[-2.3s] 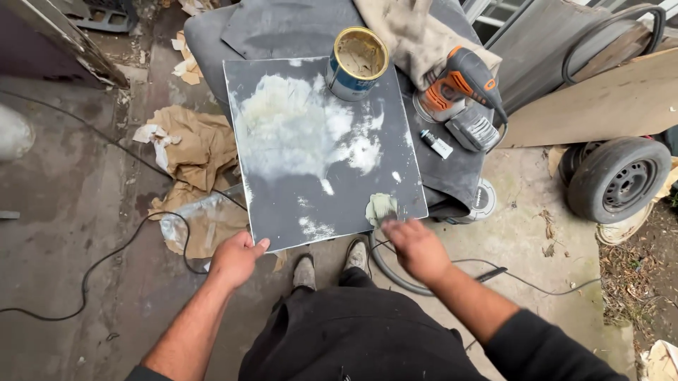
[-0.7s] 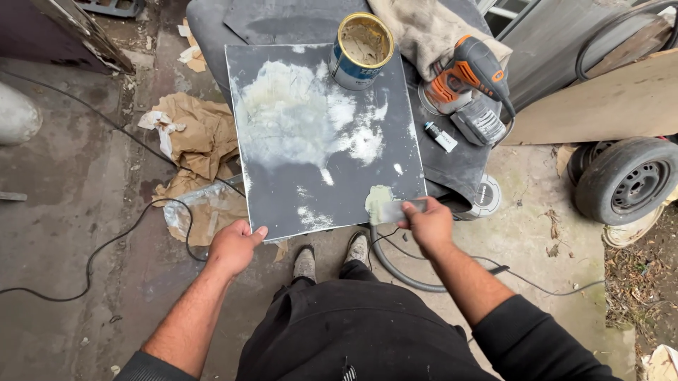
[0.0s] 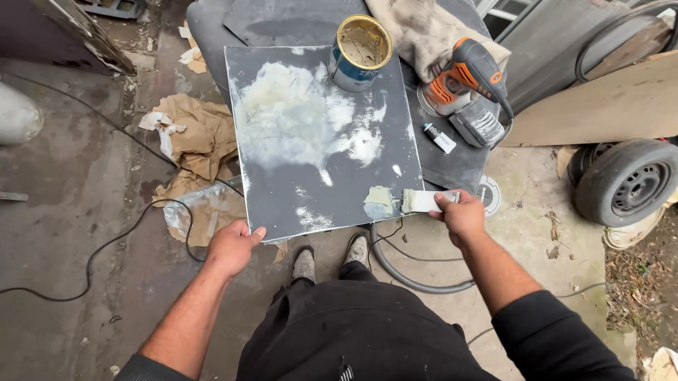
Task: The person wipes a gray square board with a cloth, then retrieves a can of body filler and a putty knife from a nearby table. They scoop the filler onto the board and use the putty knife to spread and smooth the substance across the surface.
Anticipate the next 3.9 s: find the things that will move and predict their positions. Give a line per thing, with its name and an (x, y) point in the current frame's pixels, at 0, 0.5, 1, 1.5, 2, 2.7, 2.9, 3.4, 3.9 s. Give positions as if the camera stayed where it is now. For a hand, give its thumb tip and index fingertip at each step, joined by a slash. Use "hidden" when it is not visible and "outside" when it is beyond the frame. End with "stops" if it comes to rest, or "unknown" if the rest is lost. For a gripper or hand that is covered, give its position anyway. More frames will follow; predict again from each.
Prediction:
metal putty knife: (429, 200) (379, 200) (426, 201) (382, 183) (435, 209) (413, 198) (392, 206) (390, 220) (391, 212)
left hand: (265, 230)/(244, 244) (264, 233)/(243, 247) (265, 234)/(245, 247) (264, 235)/(244, 249) (266, 233)/(245, 247) (268, 231)/(249, 248) (265, 224)/(257, 246) (264, 219)/(264, 238) (264, 221)/(264, 237)
right hand: (436, 196)/(436, 195) (393, 193)/(392, 191) (434, 192)/(434, 192) (400, 176)/(400, 175) (440, 204)/(442, 204) (425, 202)/(424, 196) (402, 222)/(398, 212) (408, 254)/(397, 243) (402, 236)/(390, 221)

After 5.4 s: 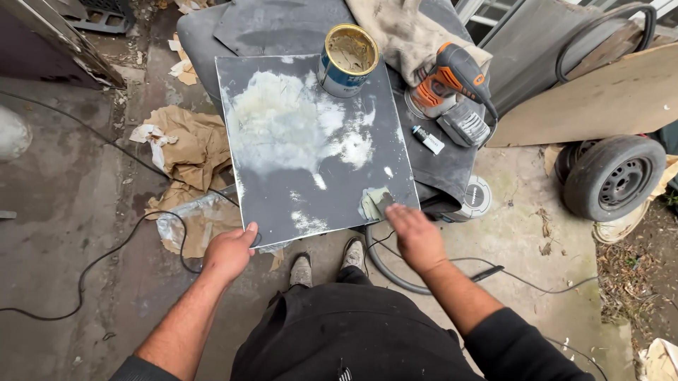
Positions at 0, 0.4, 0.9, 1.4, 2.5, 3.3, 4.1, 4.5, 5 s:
metal putty knife: (386, 204) (390, 219) (407, 206) (380, 221) (400, 215) (394, 223) (391, 225) (392, 211) (395, 227)
left hand: (255, 225)/(255, 238) (253, 223)/(253, 236) (263, 234)/(261, 253) (267, 235)/(262, 258) (267, 239)/(264, 258) (268, 238)/(265, 258) (265, 232)/(262, 251) (259, 230)/(255, 250) (246, 234)/(243, 251)
right hand: (406, 229)/(393, 208) (410, 253)/(395, 233) (420, 212)/(419, 201) (397, 238)/(380, 225) (412, 223)/(399, 215) (404, 226)/(393, 218) (408, 236)/(393, 225) (399, 238)/(388, 219) (400, 255)/(393, 238)

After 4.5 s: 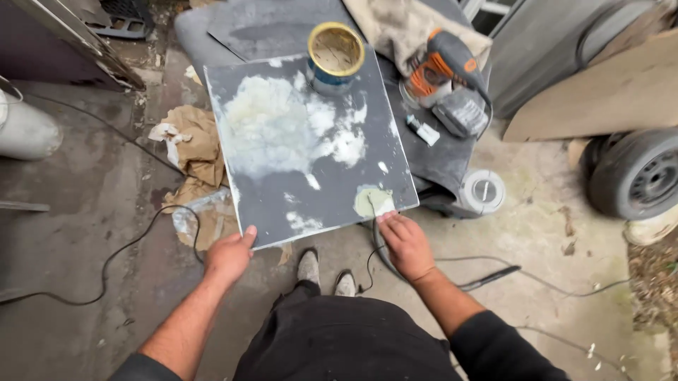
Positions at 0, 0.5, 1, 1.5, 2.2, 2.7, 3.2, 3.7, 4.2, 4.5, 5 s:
metal putty knife: (383, 211) (389, 227) (409, 248) (401, 231) (417, 229) (401, 226) (393, 229) (393, 247) (383, 226) (382, 225) (389, 245)
left hand: (254, 230)/(252, 250) (243, 235)/(242, 251) (239, 235)/(238, 249) (242, 237)/(240, 256) (247, 241)/(244, 256) (244, 241)/(244, 258) (244, 241)/(242, 261) (244, 239)/(241, 261) (243, 239)/(240, 257) (241, 237)/(238, 255) (244, 236)/(242, 249)
right hand: (392, 238)/(379, 219) (396, 256)/(387, 238) (415, 252)/(415, 246) (412, 237)/(413, 232) (426, 250)/(418, 233) (413, 253)/(403, 234) (399, 251)/(394, 232) (404, 268)/(396, 252) (390, 227)/(387, 228) (388, 229)/(387, 230) (396, 249)/(398, 250)

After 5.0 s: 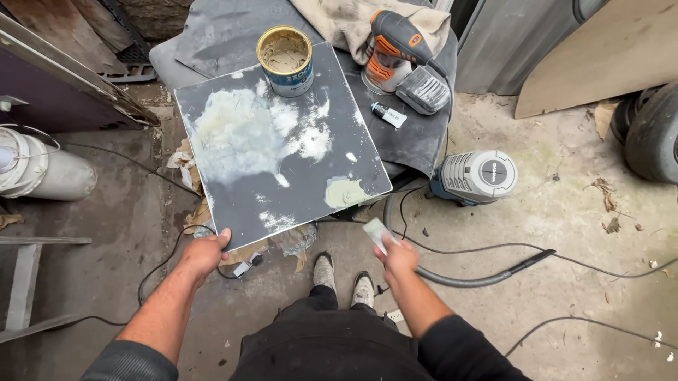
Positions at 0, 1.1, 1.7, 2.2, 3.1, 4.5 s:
metal putty knife: (379, 235) (397, 218) (400, 185) (373, 200) (366, 181) (336, 181)
left hand: (231, 234)/(232, 247) (234, 231)/(237, 248) (235, 231)/(239, 248) (240, 230)/(239, 254) stops
right hand: (387, 238)/(390, 239) (402, 219)/(407, 210) (398, 188)/(409, 178) (373, 200)/(387, 196) (367, 178)/(380, 169) (348, 197)/(335, 191)

